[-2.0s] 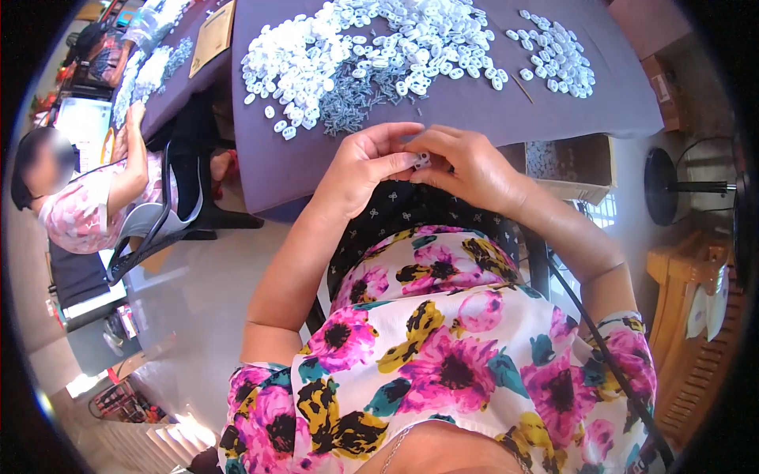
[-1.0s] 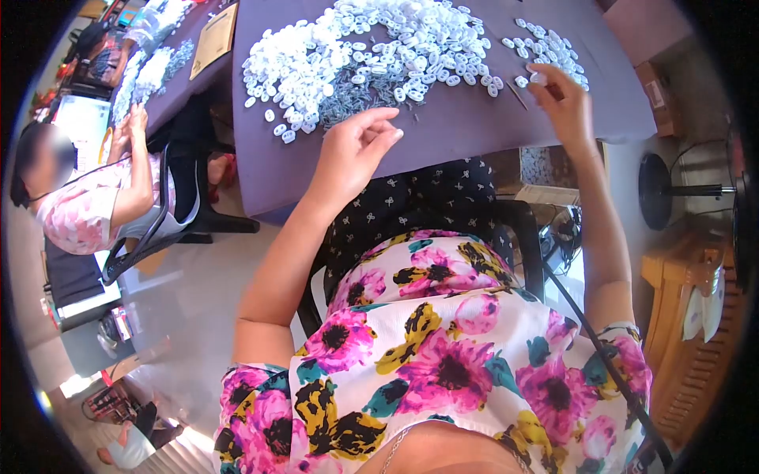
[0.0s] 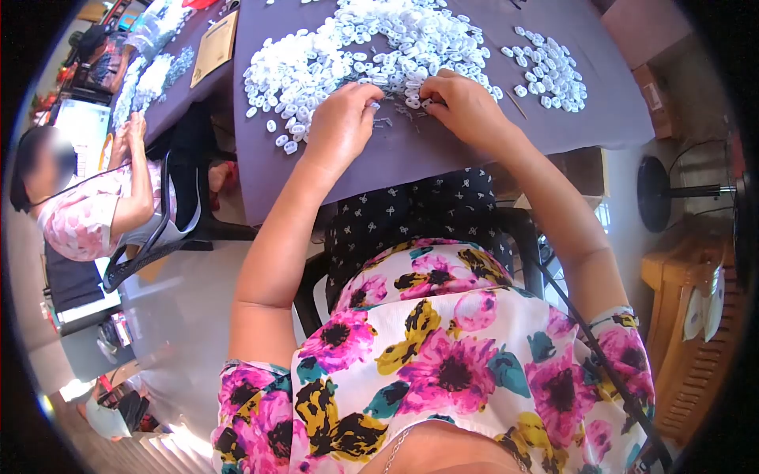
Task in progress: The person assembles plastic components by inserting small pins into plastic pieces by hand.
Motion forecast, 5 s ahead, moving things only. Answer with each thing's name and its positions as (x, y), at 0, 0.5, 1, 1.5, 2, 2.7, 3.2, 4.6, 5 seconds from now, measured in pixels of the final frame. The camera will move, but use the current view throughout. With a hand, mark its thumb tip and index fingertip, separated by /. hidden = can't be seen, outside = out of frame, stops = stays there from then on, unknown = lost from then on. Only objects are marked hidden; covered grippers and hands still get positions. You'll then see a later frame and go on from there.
small white plastic piece: (426, 103) (454, 119) (448, 127) (423, 145) (427, 147) (426, 144) (428, 142) (427, 144) (435, 132)
small gray pin: hidden (420, 124) (420, 134) (417, 149) (420, 150) (419, 148) hidden (420, 147) (427, 135)
left hand: (372, 107)/(376, 100) (412, 132)/(418, 124) (418, 138)/(418, 134) (411, 154)/(413, 142) stops
right hand: (432, 105)/(432, 97) (456, 123)/(455, 111) (452, 130)/(449, 124) (429, 147)/(424, 140) (432, 149)/(429, 143) (433, 146)/(430, 140) (434, 145)/(430, 139) (430, 146)/(430, 145) (440, 135)/(439, 132)

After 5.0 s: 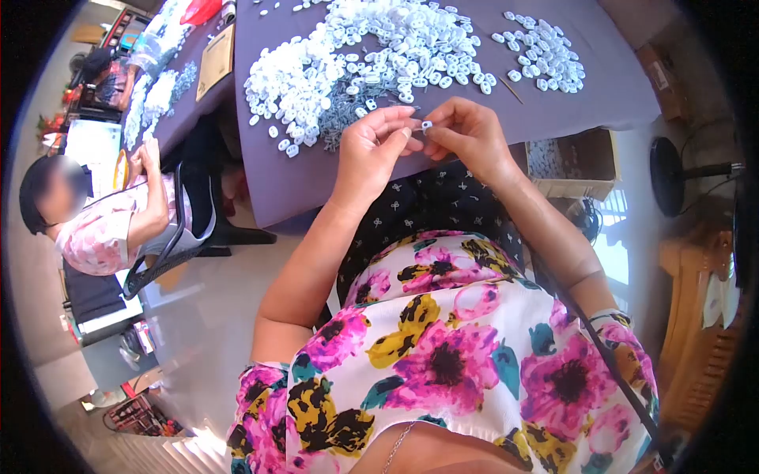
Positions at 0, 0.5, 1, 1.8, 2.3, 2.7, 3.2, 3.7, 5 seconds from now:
small white plastic piece: (427, 124) (439, 114) (424, 125) (423, 132) (419, 134) (419, 136) (415, 142) (416, 144) (490, 86)
small gray pin: (419, 128) (431, 117) (415, 128) (414, 137) (411, 138) (412, 140) hidden hidden hidden
white two-hole oval plastic piece: (406, 97) (405, 94) (389, 133) (393, 143) (398, 141) (401, 144) (405, 146) (407, 146) (488, 86)
left hand: (406, 127)/(411, 113) (402, 94)/(401, 86) (392, 140)/(397, 120) (391, 135)/(396, 129) (408, 152)/(407, 126) (409, 156)/(409, 127) (411, 158)/(411, 129) (411, 156)/(411, 129) (407, 135)/(406, 117)
right hand: (432, 127)/(431, 123) (444, 118)/(444, 114) (431, 126)/(429, 121) (428, 135)/(425, 128) (425, 136)/(421, 130) (423, 139)/(421, 134) (418, 144)/(418, 140) (424, 141)/(420, 137) (486, 103)/(480, 80)

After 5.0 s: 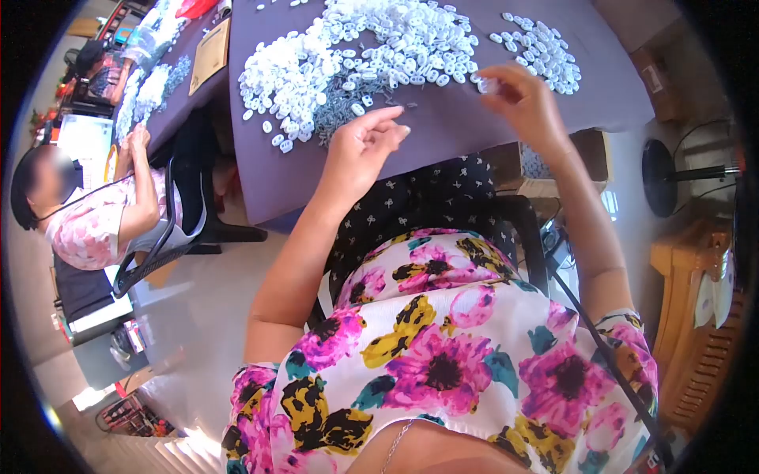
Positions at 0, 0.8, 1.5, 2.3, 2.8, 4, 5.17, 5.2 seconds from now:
left hand: (404, 132)/(403, 114) (389, 88)/(391, 85) (402, 100)/(401, 98) (402, 90)/(399, 80) (397, 81)/(399, 76) (413, 147)/(415, 136) (370, 86)/(369, 71) (369, 82)/(367, 65)
right hand: (483, 102)/(478, 79) (438, 95)/(435, 88) (451, 109)/(447, 100) (457, 107)/(452, 99) (456, 109)/(454, 102) (445, 116)/(435, 104) (432, 63)/(428, 55) (430, 64)/(424, 56)

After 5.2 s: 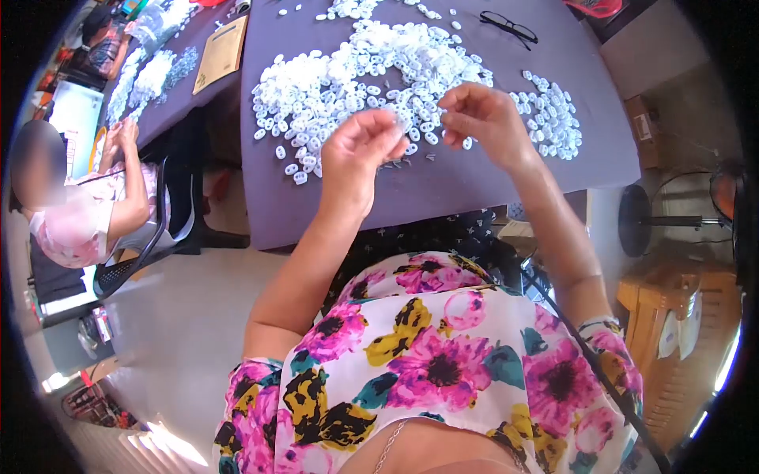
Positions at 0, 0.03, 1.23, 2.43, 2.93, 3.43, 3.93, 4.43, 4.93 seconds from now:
small white plastic piece: (442, 113) (440, 116) (455, 143) (449, 144) (442, 150) (436, 156) (434, 153) (443, 165) (450, 162)
small gray pin: hidden hidden (449, 135) (439, 147) (433, 151) (429, 156) (432, 146) (437, 165) (441, 165)
left hand: (395, 133)/(394, 117) (396, 130)/(395, 113) (438, 150)/(442, 128) (430, 151)/(432, 129) (426, 157)/(429, 136) (423, 158)/(429, 141) (423, 156)/(428, 138) (426, 164)/(439, 143) (383, 150)/(383, 124)
right hand: (447, 117)/(444, 109) (446, 119)/(442, 110) (464, 149)/(458, 138) (455, 150)/(453, 140) (448, 156)/(445, 146) (443, 159)/(442, 153) (446, 153)/(439, 147) (452, 162)/(441, 155) (449, 166)/(445, 158)

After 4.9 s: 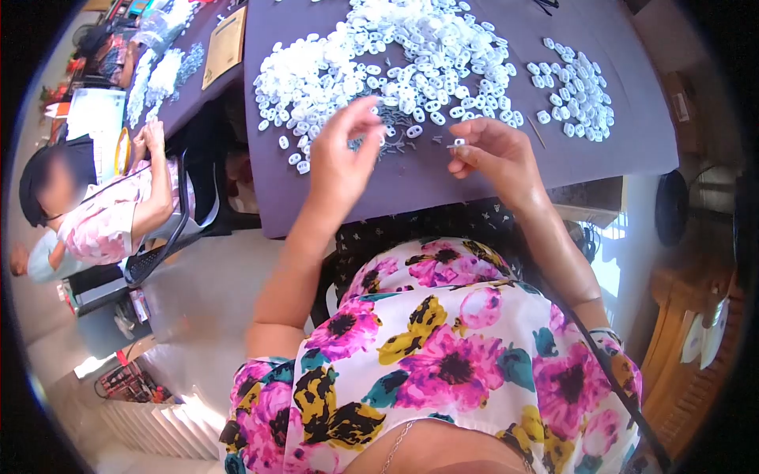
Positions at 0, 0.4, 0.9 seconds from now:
small white plastic piece: (459, 143) (462, 145) (438, 137)
small gray pin: (449, 147) (453, 146) (430, 139)
white two-hole oval plastic piece: hidden (391, 101) (421, 137)
left hand: (385, 134)/(382, 106) (391, 105)/(388, 94) (414, 137)/(423, 126)
right hand: (458, 147)/(453, 138) (460, 148)/(457, 142) (438, 142)/(433, 134)

